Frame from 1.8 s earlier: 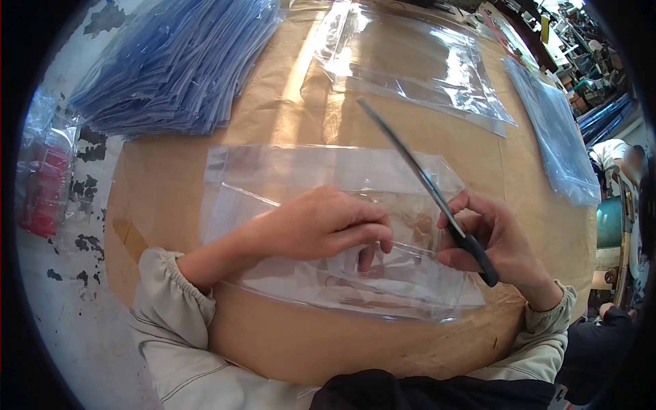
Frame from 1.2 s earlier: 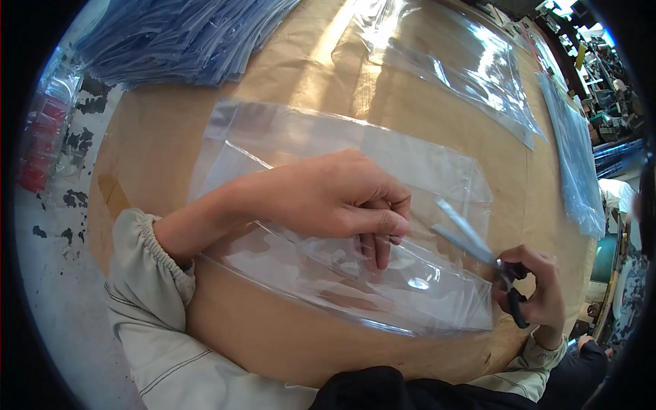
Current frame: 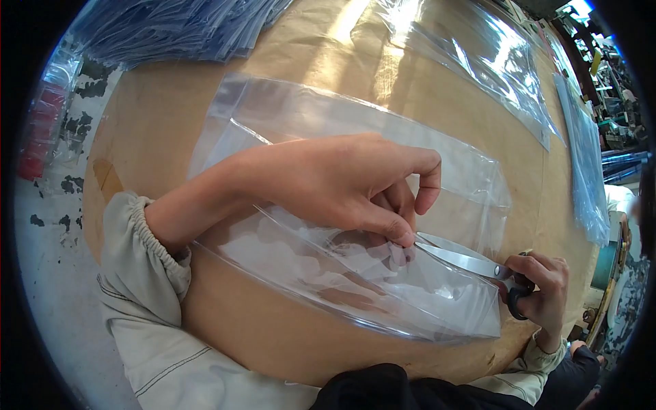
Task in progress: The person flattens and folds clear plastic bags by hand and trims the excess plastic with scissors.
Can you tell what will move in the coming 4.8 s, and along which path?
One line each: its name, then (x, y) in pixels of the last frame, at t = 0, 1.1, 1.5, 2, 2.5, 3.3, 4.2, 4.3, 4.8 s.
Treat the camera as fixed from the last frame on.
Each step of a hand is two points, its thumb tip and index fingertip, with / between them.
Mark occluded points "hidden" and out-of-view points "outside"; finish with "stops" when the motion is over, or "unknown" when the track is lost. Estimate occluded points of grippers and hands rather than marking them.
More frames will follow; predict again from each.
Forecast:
black-handled scissors: (496, 271) (494, 282) (498, 280) (492, 276) (491, 274) (484, 279) (522, 283) (518, 281) (505, 279)
clear plastic bag: (354, 220) (350, 226) (349, 225) (346, 226) (343, 227) (336, 226) (379, 219) (377, 220) (365, 215)
left hand: (408, 239)/(404, 207) (411, 238)/(403, 210) (411, 229)/(401, 210) (411, 226)/(403, 205) (410, 223)/(402, 205) (340, 207)/(361, 183) (417, 203)/(399, 204) stops
right hand: (506, 289)/(507, 265) (494, 312)/(502, 285) (503, 317)/(509, 283) (495, 310)/(501, 282) (492, 307)/(502, 279) (489, 316)/(500, 283) (521, 327)/(527, 290) (517, 328)/(522, 289) (498, 323)/(504, 287)

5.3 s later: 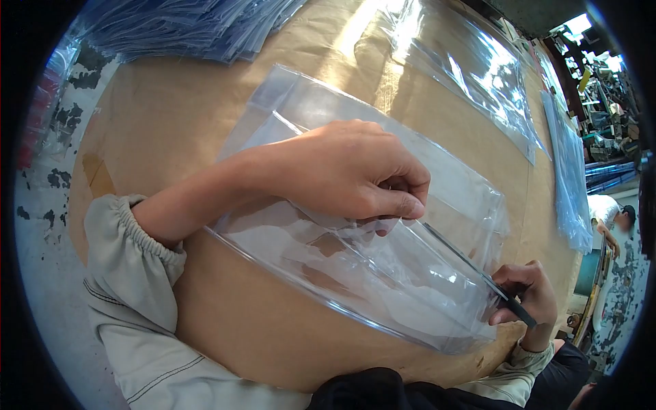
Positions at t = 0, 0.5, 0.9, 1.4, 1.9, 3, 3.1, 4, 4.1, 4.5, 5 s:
black-handled scissors: (488, 282) (484, 278) (491, 278) (493, 275) (491, 269) (486, 267) stops
clear plastic bag: (364, 225) (355, 216) (365, 214) stops
left hand: (417, 211)/(401, 214) (383, 191)/(368, 187) (405, 193)/(381, 193) (407, 194)/(384, 195) (407, 193)/(384, 195) (410, 195)/(388, 200) (411, 196)/(389, 201) (395, 178)/(371, 183) stops
right hand: (483, 325)/(491, 292) (483, 325)/(492, 291) (493, 319)/(495, 282) (489, 319)/(495, 281) (491, 318)/(497, 274) (482, 317)/(489, 275) stops

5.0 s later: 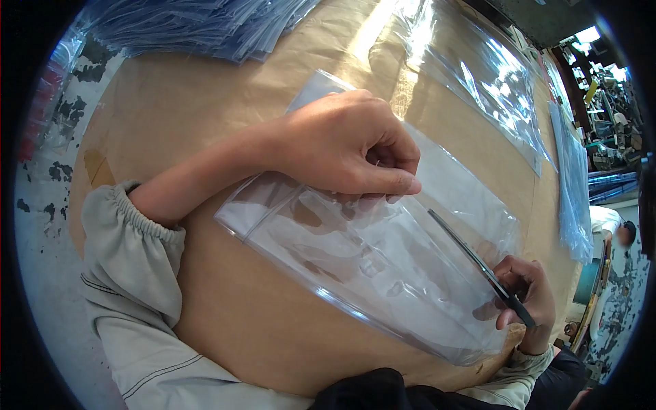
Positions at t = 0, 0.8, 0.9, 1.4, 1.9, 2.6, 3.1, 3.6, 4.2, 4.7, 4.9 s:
black-handled scissors: (489, 274) (486, 271) (485, 270) (480, 270) (483, 273) (482, 260) (484, 252) (484, 251) (478, 243) stops
clear plastic bag: (376, 224) (371, 231) (372, 230) (371, 229) (371, 225) (371, 230) (367, 227) (365, 227) stops
left hand: (408, 189)/(382, 194) (386, 197)/(443, 153) (388, 195)/(445, 150) (398, 177)/(446, 147) (356, 151)/(367, 149) (367, 160)/(373, 161) (374, 147)/(389, 136) (374, 147)/(388, 132) (376, 147)/(389, 133) (363, 156)/(392, 129) (354, 165)/(401, 120)
right hand: (492, 329)/(493, 283) (484, 329)/(485, 281) (481, 329)/(485, 280) (472, 325)/(479, 282) (470, 323)/(481, 281) (484, 320)/(483, 272) (488, 315)/(482, 266) (486, 314)/(483, 265) (475, 301)/(484, 257) stops

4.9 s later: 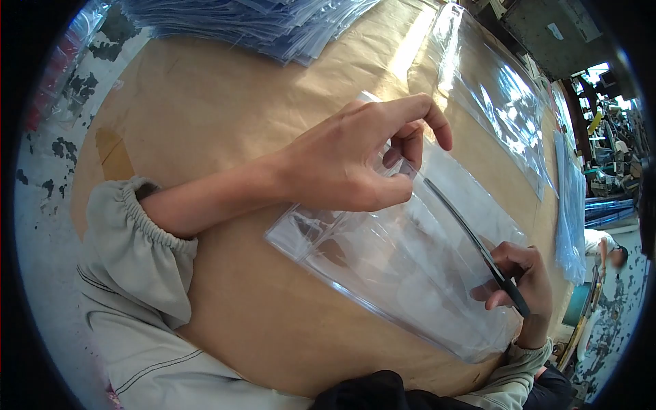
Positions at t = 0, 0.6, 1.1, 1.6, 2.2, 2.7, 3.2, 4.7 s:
black-handled scissors: (487, 257) (489, 259) (484, 250) (495, 227) (547, 285) (534, 290) stops
clear plastic bag: (400, 236) (398, 239) (396, 241) (399, 242) (451, 260) (444, 266) (450, 280) (430, 259)
left hand: (399, 180)/(442, 144) (395, 159)/(430, 97) (391, 151)/(419, 81) (396, 153)/(427, 94) (419, 190)/(441, 174) (423, 206)/(436, 189) (208, 166)/(229, 88) (410, 309)/(395, 310)
right hand: (482, 309)/(490, 270) (488, 314)/(490, 269) (477, 302)/(484, 263) (497, 289)/(499, 249) (535, 308)/(553, 293) (551, 311)/(568, 292) (481, 336)/(495, 297) (485, 292)/(484, 298)

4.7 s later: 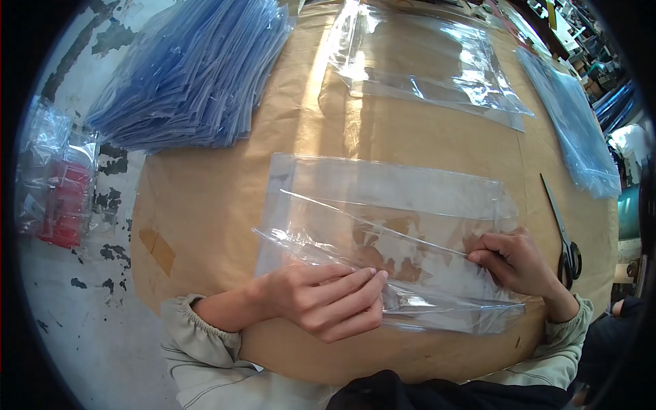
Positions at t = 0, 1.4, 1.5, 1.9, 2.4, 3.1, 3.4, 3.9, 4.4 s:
clear plastic bag: (387, 246) (397, 308) (396, 308) (373, 311) (374, 315) (370, 317) (369, 329) (376, 322) (366, 321)
left hand: (372, 294)/(360, 297) (371, 273)/(380, 250) (372, 271)/(380, 247) (377, 254)/(369, 246) (363, 235)/(350, 242) (363, 235)/(352, 243) (391, 281)/(380, 265) (420, 275)/(410, 267) (430, 279)/(421, 274)
right hand: (472, 257)/(478, 263) (453, 243)/(462, 234) (452, 248)/(459, 239) (449, 260)/(455, 254) (462, 249)/(459, 249) (461, 245)/(459, 250) (515, 264)/(514, 245) (567, 261)/(573, 232) (556, 276)/(569, 231)

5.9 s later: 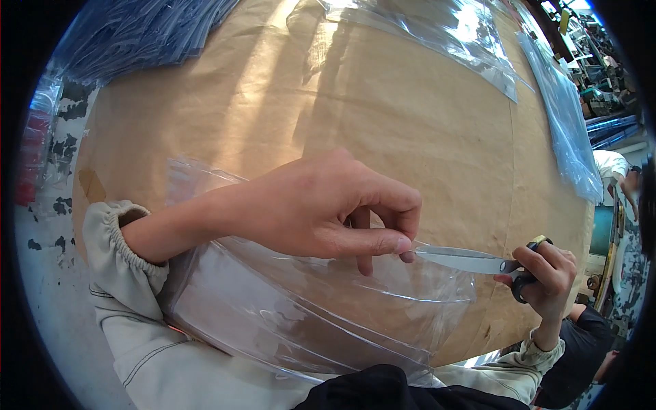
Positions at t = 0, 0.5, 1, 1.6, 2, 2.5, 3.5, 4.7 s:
black-handled scissors: (499, 265) (502, 262) (536, 229) (526, 224) (526, 229) (565, 211) (488, 123) (504, 273)
clear plastic bag: (318, 282) (318, 282) (317, 308) (72, 312) (297, 291) (346, 260) (347, 239) (367, 214)
left hand: (407, 251)/(390, 246) (407, 251)/(392, 247) (262, 213)/(257, 201) unknown
right hand: (500, 284)/(518, 257) (499, 279)/(520, 255) (524, 253)/(548, 243) (527, 256)/(543, 246) (526, 260)/(543, 251) (550, 238)/(550, 218) (452, 187)/(466, 134) (508, 328)/(499, 290)

